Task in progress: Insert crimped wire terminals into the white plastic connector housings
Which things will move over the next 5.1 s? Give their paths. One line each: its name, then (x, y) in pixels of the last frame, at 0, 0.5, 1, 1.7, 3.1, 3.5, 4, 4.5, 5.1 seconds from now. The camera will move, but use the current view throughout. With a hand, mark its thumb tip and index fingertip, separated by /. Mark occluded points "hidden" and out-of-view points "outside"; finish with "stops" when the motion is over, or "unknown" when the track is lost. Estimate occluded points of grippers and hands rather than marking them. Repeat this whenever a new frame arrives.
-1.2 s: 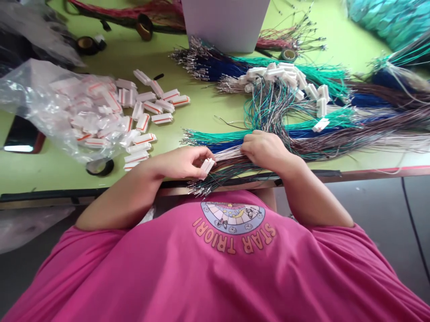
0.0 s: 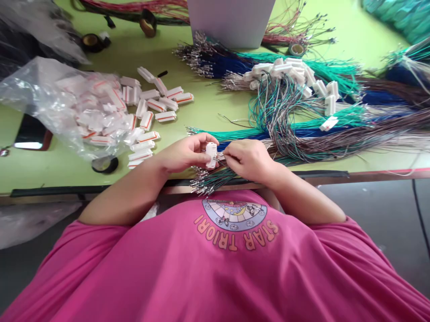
green crimped wire: hidden hidden hidden hidden hidden (226, 120) (229, 120) (220, 143) (221, 143)
left hand: (214, 163)/(216, 146) (219, 161)/(214, 147) (220, 165)/(215, 151) (217, 168)/(216, 153) (218, 157)/(214, 143) (214, 161)/(214, 152) (216, 157)/(214, 146) (217, 152)/(215, 140) (218, 152)/(214, 140)
right hand: (226, 155)/(226, 161) (222, 157)/(222, 160) (223, 158)/(223, 163) (256, 134)/(250, 134) (222, 144)/(221, 150) (230, 132)/(227, 136) (235, 127)/(230, 128) (226, 141)/(225, 148) (225, 142)/(225, 148)

